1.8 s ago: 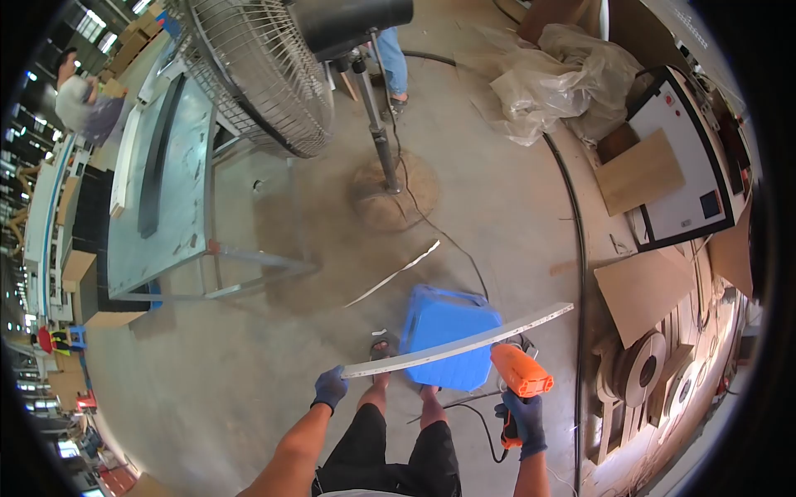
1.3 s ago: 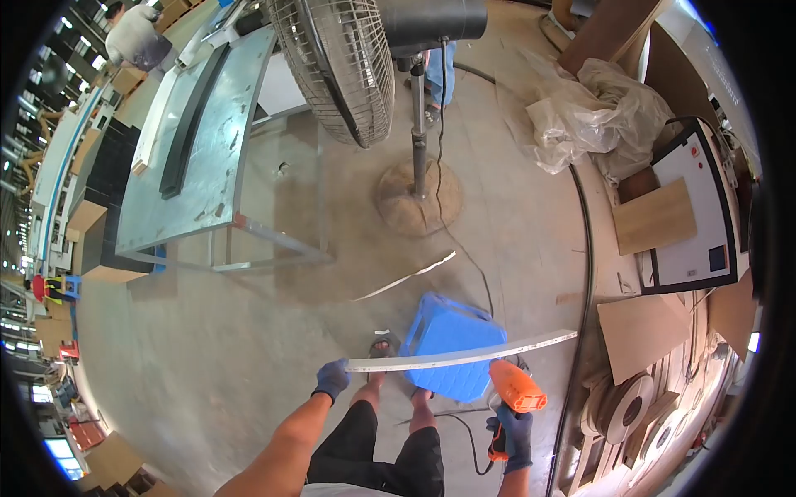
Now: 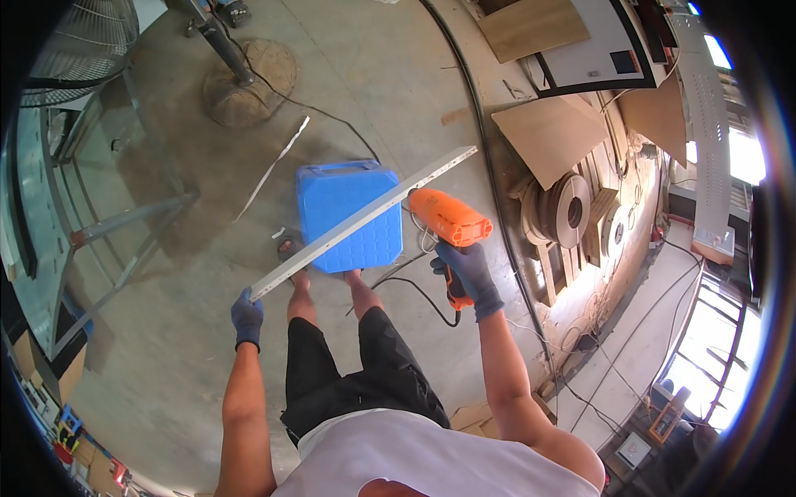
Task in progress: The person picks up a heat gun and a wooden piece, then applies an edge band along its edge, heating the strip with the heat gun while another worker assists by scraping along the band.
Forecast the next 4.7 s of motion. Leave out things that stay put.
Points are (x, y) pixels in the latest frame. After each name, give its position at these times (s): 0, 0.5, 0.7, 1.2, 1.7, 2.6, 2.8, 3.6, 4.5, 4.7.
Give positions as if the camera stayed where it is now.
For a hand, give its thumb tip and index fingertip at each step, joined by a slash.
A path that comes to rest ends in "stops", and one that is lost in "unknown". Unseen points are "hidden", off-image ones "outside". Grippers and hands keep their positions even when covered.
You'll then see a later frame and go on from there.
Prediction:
orange heat gun: (450, 220) (465, 205) (455, 210) (427, 233) (433, 226) (460, 212) (470, 204) (492, 183) (501, 175) (500, 176)
right hand: (441, 247)/(439, 242) (454, 228)/(450, 226) (447, 236)/(443, 232) (417, 260)/(416, 253) (422, 255)/(422, 246) (448, 235)/(446, 233) (458, 227)/(454, 223) (478, 205)/(476, 200) (488, 196)/(484, 193) (487, 198)/(484, 193)

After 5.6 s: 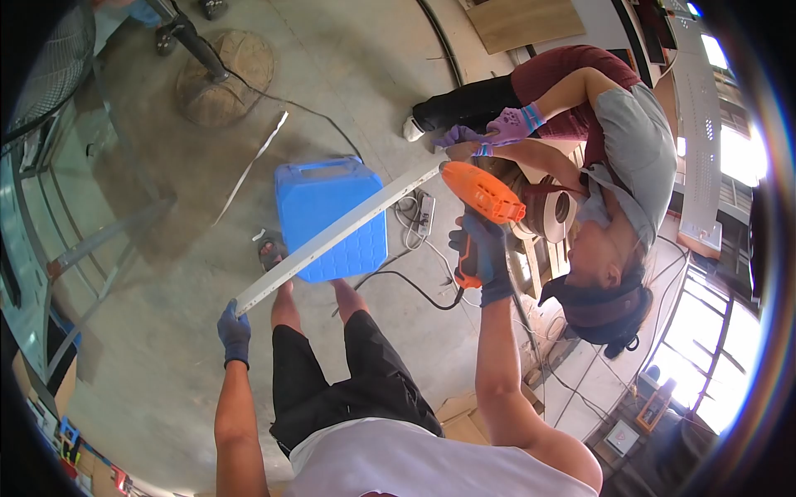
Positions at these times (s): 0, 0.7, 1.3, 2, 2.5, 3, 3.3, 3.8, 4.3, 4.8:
orange heat gun: (483, 195) (473, 201) (451, 215) (417, 248) (401, 259) (392, 265) (391, 262) (402, 260) stops
right hand: (468, 220)/(465, 210) (459, 227)/(456, 217) (438, 245)/(435, 236) (402, 280)/(403, 268) (386, 292)/(389, 277) (375, 297)/(379, 282) (374, 295)/(377, 280) (383, 290)/(386, 276) stops

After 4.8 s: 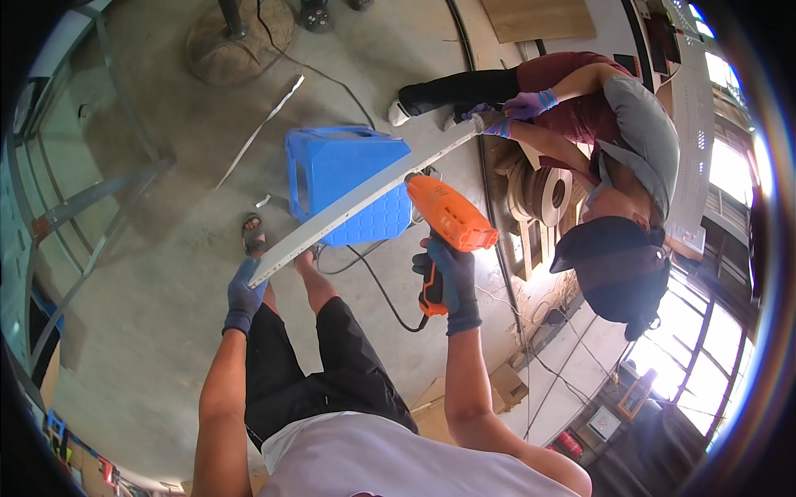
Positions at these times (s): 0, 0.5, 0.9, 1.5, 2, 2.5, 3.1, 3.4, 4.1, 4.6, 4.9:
orange heat gun: (451, 215) (443, 220) (441, 222) (445, 223) (446, 220) (434, 222) (430, 223) (429, 222) stops
long white wooden board: (373, 189) (376, 187) (375, 187) (374, 188) (374, 188) (376, 186) (378, 183) (379, 182) (385, 178) (387, 172) (391, 168)
right hand: (433, 245)/(431, 232) (427, 249)/(425, 238) (424, 251)/(423, 238) (426, 251)/(425, 239) (427, 248)/(427, 236) (417, 252)/(417, 241) (414, 253)/(414, 243) stops

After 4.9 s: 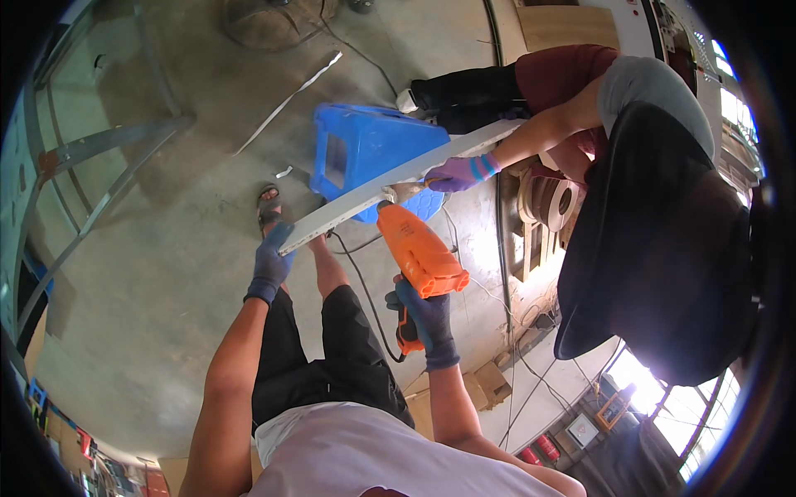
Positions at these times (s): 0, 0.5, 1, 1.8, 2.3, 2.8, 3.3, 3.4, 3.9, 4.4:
long white wooden board: (400, 176) (410, 169) (414, 167) (425, 172) stops
left hand: (292, 244)/(289, 227) (306, 234)/(304, 218) (314, 231)/(314, 213) (325, 234)/(326, 214) (324, 233)/(326, 215) (319, 237)/(326, 211) (320, 241)/(323, 218) stops

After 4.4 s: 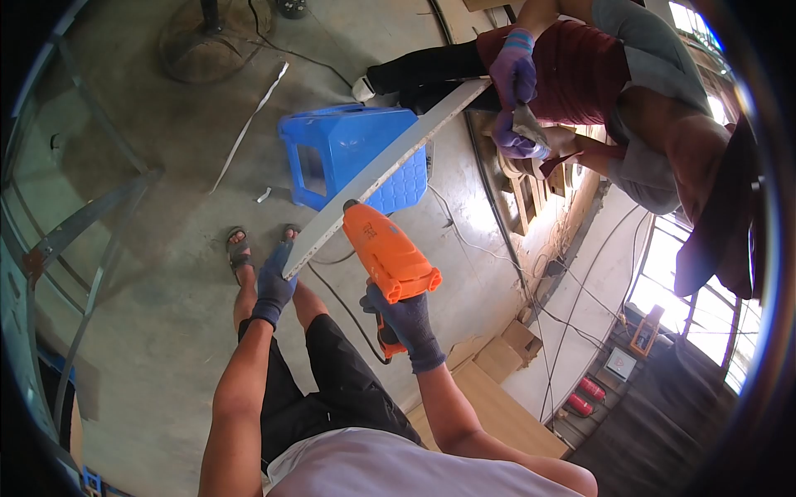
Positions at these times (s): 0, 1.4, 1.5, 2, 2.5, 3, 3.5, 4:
orange heat gun: (391, 255) (408, 250) (409, 250) (407, 251) (405, 252) (399, 255) stops
long white wooden board: (381, 166) (366, 180) (363, 181) (361, 185) (364, 183) (363, 181) (369, 175) (368, 177)
left hand: (292, 263)/(289, 246) (281, 272)/(279, 256) (279, 275)/(276, 259) (278, 277)/(274, 260) (280, 276)/(278, 255) (284, 269)/(282, 249) (290, 265)/(286, 244) (290, 266)/(285, 245)
right hand: (372, 291)/(374, 276) (387, 282)/(388, 270) (387, 281)/(388, 268) unknown

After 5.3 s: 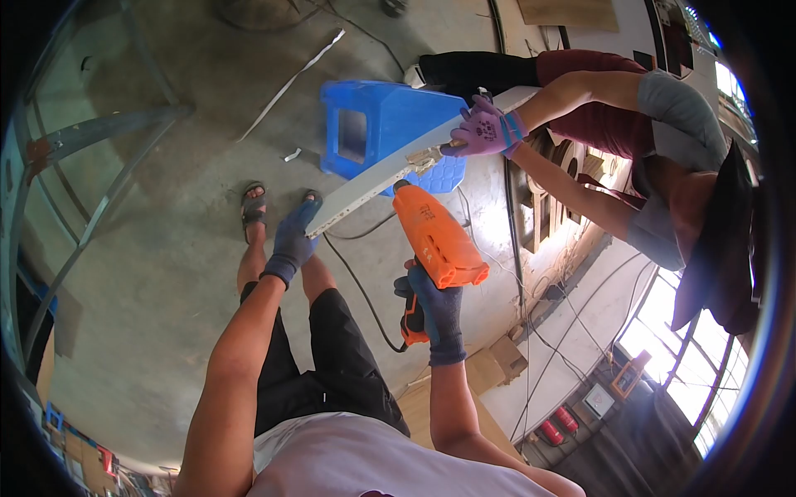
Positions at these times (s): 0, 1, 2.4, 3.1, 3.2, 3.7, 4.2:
orange heat gun: (438, 239) (435, 238) (415, 246) (402, 261) (400, 265) (386, 277) (379, 286)
left hand: (318, 227)/(317, 202) (319, 226)/(318, 202) (325, 218)/(329, 196) stops
right hand: (414, 272)/(416, 258) (412, 271)/(414, 256) (395, 283)/(398, 267) (389, 300)/(390, 291) (388, 303)/(389, 296) (372, 322)/(371, 312) (366, 332)/(364, 314)

